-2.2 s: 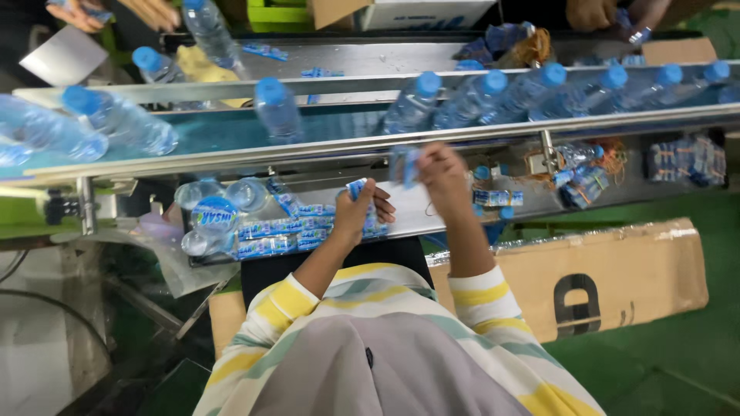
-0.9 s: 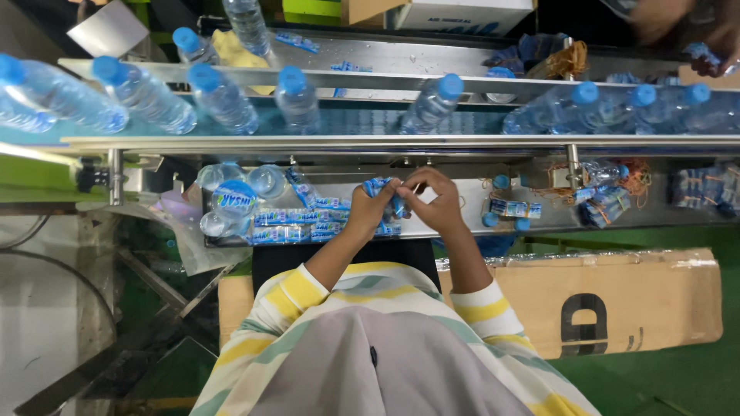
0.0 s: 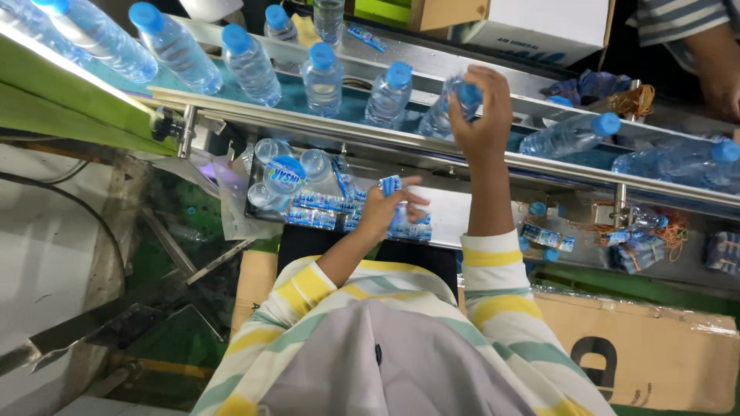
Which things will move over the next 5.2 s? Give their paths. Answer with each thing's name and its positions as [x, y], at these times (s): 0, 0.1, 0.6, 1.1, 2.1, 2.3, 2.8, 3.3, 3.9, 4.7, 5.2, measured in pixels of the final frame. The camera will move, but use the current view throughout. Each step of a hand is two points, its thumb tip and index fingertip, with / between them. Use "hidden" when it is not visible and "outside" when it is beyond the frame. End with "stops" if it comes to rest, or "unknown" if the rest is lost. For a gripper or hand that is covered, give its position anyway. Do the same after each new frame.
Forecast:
stack of blue label sleeves: [394, 196] [399, 194] [407, 197] [416, 199] [419, 196] [418, 192] [413, 190] [411, 197] [416, 190] [398, 199] [393, 188]
left hand: [413, 190]/[419, 180] [413, 185]/[414, 168] [427, 179]/[427, 203] [439, 188]/[434, 209] [436, 196]/[442, 181] [433, 187]/[436, 186] [430, 181]/[421, 192] [419, 175]/[437, 188] [437, 187]/[439, 189] [409, 172]/[425, 196] [402, 184]/[412, 167]
right hand: [452, 92]/[464, 78] [456, 99]/[486, 73] [504, 114]/[565, 90] [525, 133]/[605, 110] [523, 101]/[541, 92] [516, 118]/[592, 88] [424, 200]/[436, 194] [525, 107]/[530, 118] [540, 128]/[627, 125] [476, 97]/[479, 95] [434, 154]/[437, 140]

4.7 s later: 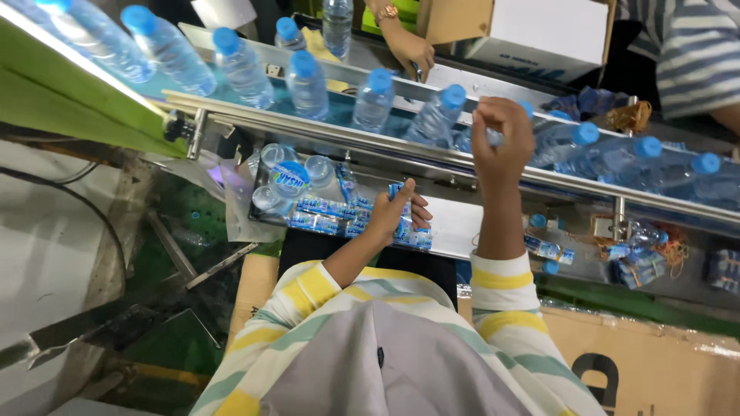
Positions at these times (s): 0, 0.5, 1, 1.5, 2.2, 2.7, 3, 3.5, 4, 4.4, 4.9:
stack of blue label sleeves: [400, 206] [396, 196] [392, 176] [405, 200] [420, 207] [424, 199] [431, 202] [415, 206] [423, 198] [424, 204] [423, 209]
blue label sleeve: hidden [437, 149] [418, 168] [441, 198] [585, 143] hidden hidden hidden hidden hidden hidden
blue label sleeve: hidden hidden hidden hidden hidden hidden [448, 210] [586, 123] hidden hidden hidden
left hand: [412, 180]/[427, 204] [404, 193]/[414, 176] [406, 152]/[407, 163] [433, 192]/[427, 200] [436, 203]/[444, 192] [446, 189]/[442, 199] [453, 192]/[448, 209] [428, 206]/[439, 208] [444, 191]/[447, 198] [436, 197]/[429, 208] [438, 188]/[444, 212]
right hand: [477, 108]/[481, 106] [437, 163]/[440, 150] [431, 166]/[427, 167] [453, 202]/[455, 200] [577, 134]/[592, 130] [583, 161]/[658, 172] [457, 203]/[461, 205] [584, 121]/[584, 126] [576, 148]/[647, 142] [443, 208]/[457, 198] [585, 147]/[586, 152]

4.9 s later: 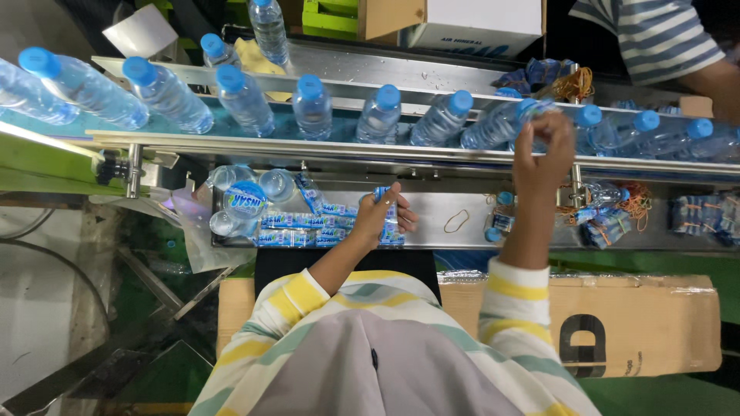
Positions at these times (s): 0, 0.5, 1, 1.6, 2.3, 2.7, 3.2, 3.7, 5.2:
blue label sleeve: hidden hidden [415, 199] [539, 117] hidden hidden hidden hidden hidden
left hand: [397, 184]/[407, 206] [405, 197]/[411, 185] [408, 189]/[409, 204] [396, 195]/[405, 181] [414, 189]/[406, 209] [401, 189]/[411, 210] [410, 198]/[416, 192] [409, 191]/[404, 209] [409, 195]/[402, 206]
right hand: [529, 123]/[531, 128] [524, 123]/[598, 102] [419, 195]/[425, 192] [522, 109]/[548, 94] [410, 203]/[414, 201] [527, 116]/[529, 119] [524, 117]/[588, 99] [408, 203]/[413, 201] [546, 144]/[591, 142]

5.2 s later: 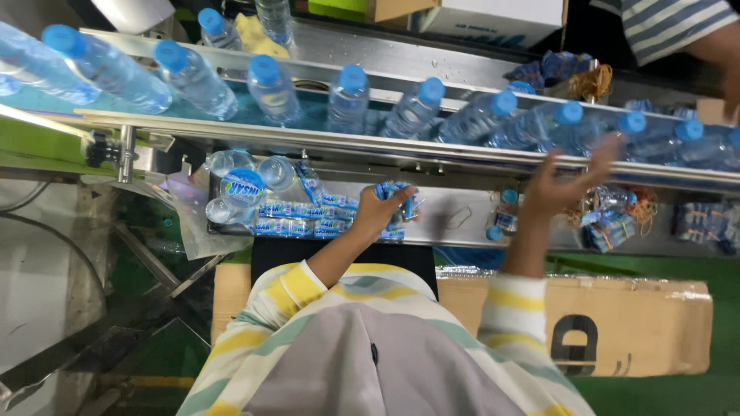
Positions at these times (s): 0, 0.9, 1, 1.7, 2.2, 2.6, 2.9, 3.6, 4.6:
blue label sleeve: hidden hidden hidden [476, 143] [515, 89] hidden hidden hidden hidden
left hand: [412, 189]/[405, 200] [410, 198]/[418, 182] [410, 193]/[417, 181] [404, 181]/[415, 202] [403, 196]/[417, 187] [414, 196]/[421, 190] [418, 187]/[408, 201] [408, 186]/[418, 210] [420, 193]/[417, 214]
right hand: [559, 145]/[608, 146] [492, 111]/[551, 90] [492, 117]/[581, 96] [485, 140]/[490, 148] [504, 102]/[503, 103] [504, 122]/[578, 99] [477, 162]/[521, 155] [511, 120]/[517, 122] [558, 135]/[629, 140]

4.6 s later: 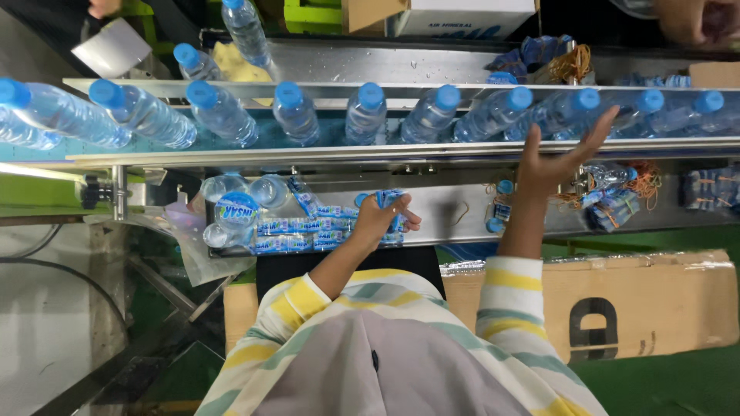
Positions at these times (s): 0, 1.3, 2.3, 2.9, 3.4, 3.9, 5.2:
blue label sleeve: hidden hidden hidden hidden [433, 172] [488, 105] hidden
left hand: [410, 195]/[410, 216] [404, 213]/[415, 199] [403, 182]/[413, 202] [405, 193]/[414, 191] [390, 182]/[410, 204] [403, 194]/[410, 179] [402, 199]/[404, 174]
right hand: [540, 122]/[610, 118] [572, 80]/[576, 84] [483, 155]/[489, 160] [493, 119]/[568, 85] [456, 167]/[456, 168] [466, 101]/[519, 68] [449, 116]/[502, 70]

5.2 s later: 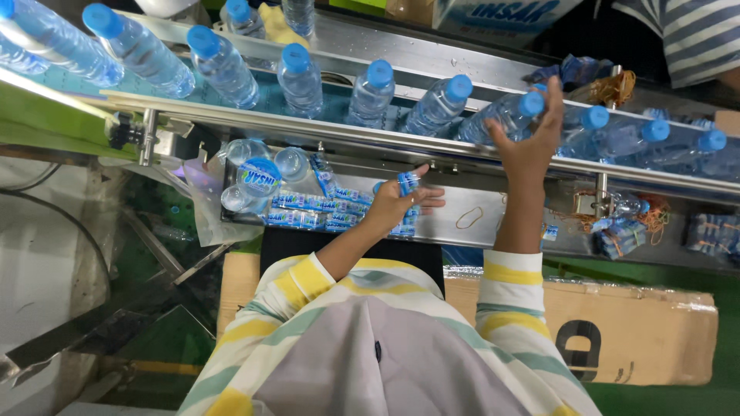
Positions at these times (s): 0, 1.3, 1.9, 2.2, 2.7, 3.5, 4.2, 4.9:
stack of blue label sleeves: [409, 190] [411, 189] [415, 191] [399, 190] [401, 187] [406, 193] [396, 200] [411, 195]
blue label sleeve: hidden hidden hidden [485, 136] [512, 111] hidden hidden hidden
left hand: [426, 193]/[430, 169] [421, 183]/[434, 177] [440, 183]/[425, 206] [413, 171]/[423, 196] [416, 179]/[423, 167] [428, 181]/[424, 205] [406, 178]/[422, 200] [428, 184]/[435, 206]
right hand: [489, 117]/[557, 79] [490, 109]/[525, 84] [429, 191]/[436, 188] [490, 140]/[494, 145] [484, 113]/[531, 75] [418, 207]/[421, 187] [537, 110]/[535, 115] [529, 137]/[637, 118]

